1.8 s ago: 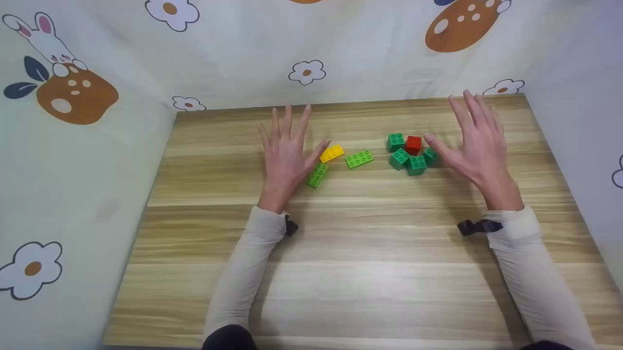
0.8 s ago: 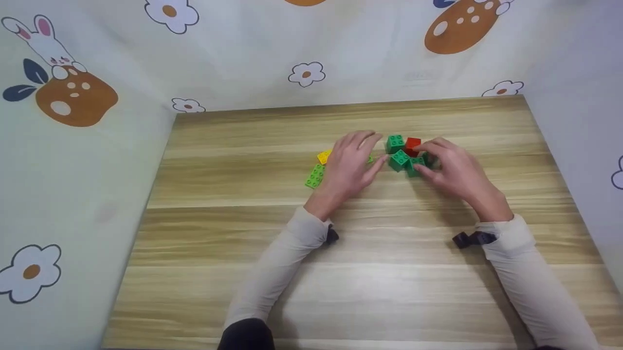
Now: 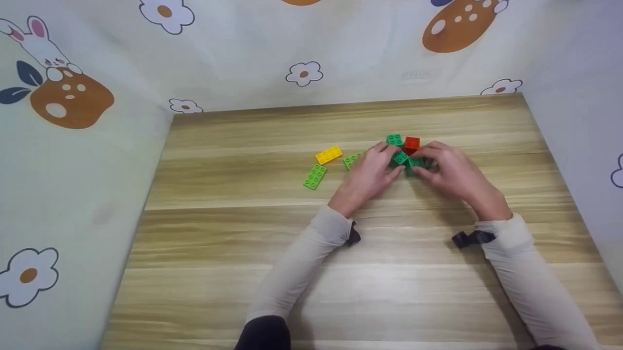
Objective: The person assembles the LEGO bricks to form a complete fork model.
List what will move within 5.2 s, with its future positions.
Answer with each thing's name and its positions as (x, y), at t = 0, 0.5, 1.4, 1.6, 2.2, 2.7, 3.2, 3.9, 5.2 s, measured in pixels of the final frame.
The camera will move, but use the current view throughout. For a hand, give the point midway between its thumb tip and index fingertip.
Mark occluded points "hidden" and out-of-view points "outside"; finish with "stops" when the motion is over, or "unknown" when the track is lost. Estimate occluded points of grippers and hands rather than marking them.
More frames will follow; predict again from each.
green square LEGO brick: (399, 158) (399, 158) (383, 178) (379, 181) stops
green square LEGO brick: (416, 165) (415, 165) (413, 168) (411, 168) (405, 168) (397, 161) (387, 171) (382, 175) (381, 174)
left hand: (398, 163) (397, 163) (380, 179) (376, 182) stops
right hand: (408, 167) (409, 168) (408, 172) (407, 172) (401, 171) (394, 165) (384, 175) (379, 178) (376, 177)

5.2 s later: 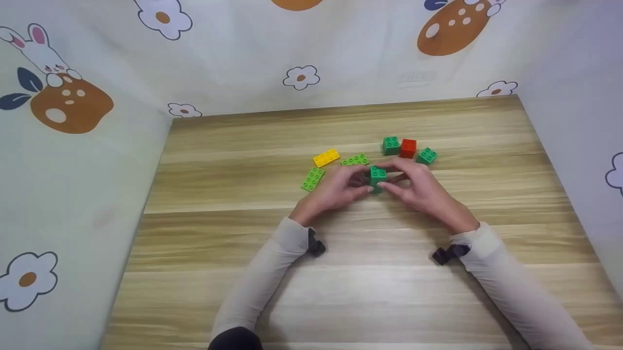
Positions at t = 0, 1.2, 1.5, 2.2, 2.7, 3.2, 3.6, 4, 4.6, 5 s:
green square LEGO brick: (376, 187) (377, 186) (377, 186) (376, 184) (373, 181) (368, 146) stops
green square LEGO brick: (378, 176) (379, 177) (378, 177) (378, 175) (377, 171) (373, 136) (366, 131) stops
left hand: (370, 183) (370, 184) (369, 185) (368, 185) (358, 178) (325, 175) (317, 179) (315, 182) (317, 184) (320, 184)
right hand: (373, 179) (371, 180) (370, 180) (372, 180) (373, 175) (368, 143) (363, 135) (362, 139) (362, 146) (355, 171)

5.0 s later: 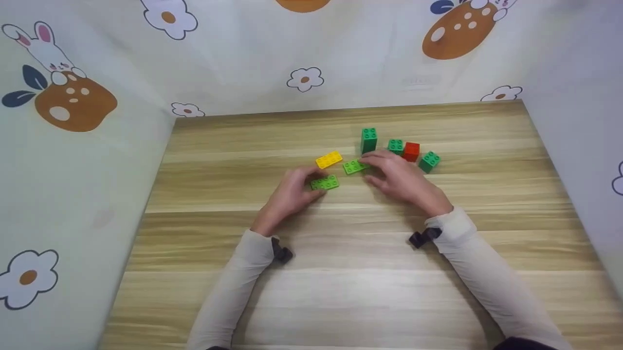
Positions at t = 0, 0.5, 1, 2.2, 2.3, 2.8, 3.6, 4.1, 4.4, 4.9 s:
lime green LEGO plate: (324, 184) (330, 184) (347, 187) stops
lime green LEGO plate: (355, 166) (367, 179) (378, 187) stops
green square LEGO brick: (429, 161) (429, 161) (429, 161) (429, 161) (429, 161) (429, 161) (423, 163) (404, 172) (392, 182) (388, 184)
left hand: (322, 186) (324, 188) (340, 192) stops
right hand: (357, 174) (367, 185) (376, 191) (376, 184) (382, 177) (418, 156) (419, 166) (399, 176) (388, 186) (384, 189)

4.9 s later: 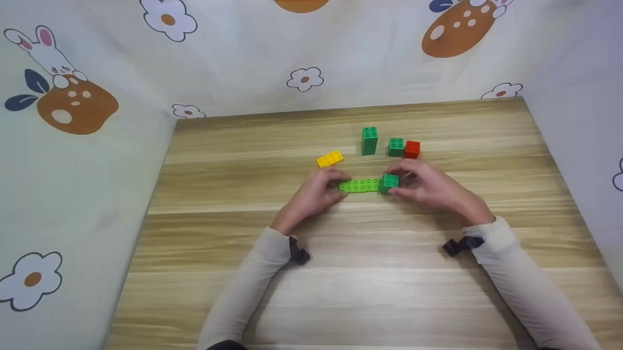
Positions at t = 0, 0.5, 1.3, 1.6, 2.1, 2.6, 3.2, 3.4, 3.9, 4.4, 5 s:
right hand: (385, 187) (381, 182) (382, 185) (381, 186) (380, 188) (379, 182) (379, 183) (380, 183) (391, 168) (408, 154) (411, 160)

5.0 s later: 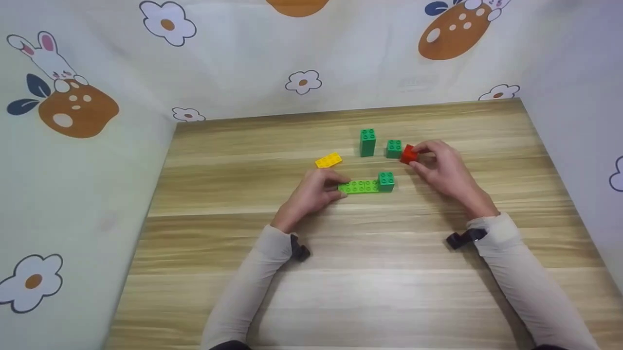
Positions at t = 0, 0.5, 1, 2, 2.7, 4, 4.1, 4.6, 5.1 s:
red square LEGO brick: (409, 155) (406, 158) (393, 157) (367, 178) (364, 181) stops
right hand: (409, 162) (406, 162) (392, 159) (364, 180) (360, 184) (362, 186) (362, 186) (361, 185) (368, 177)

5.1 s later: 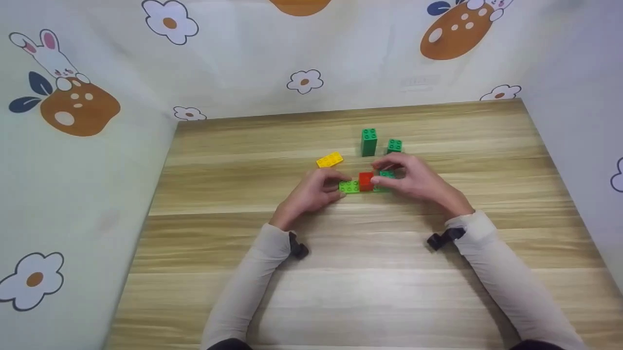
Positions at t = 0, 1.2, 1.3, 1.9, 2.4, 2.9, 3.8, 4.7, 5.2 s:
green square LEGO brick: (394, 147) (395, 148) (394, 148) (394, 149) (393, 149) (392, 145) (376, 148) (350, 171) (346, 181)
right hand: (369, 176) (393, 150) (393, 151) (394, 151) (394, 151) (392, 148) (378, 153) (350, 175) (347, 184)

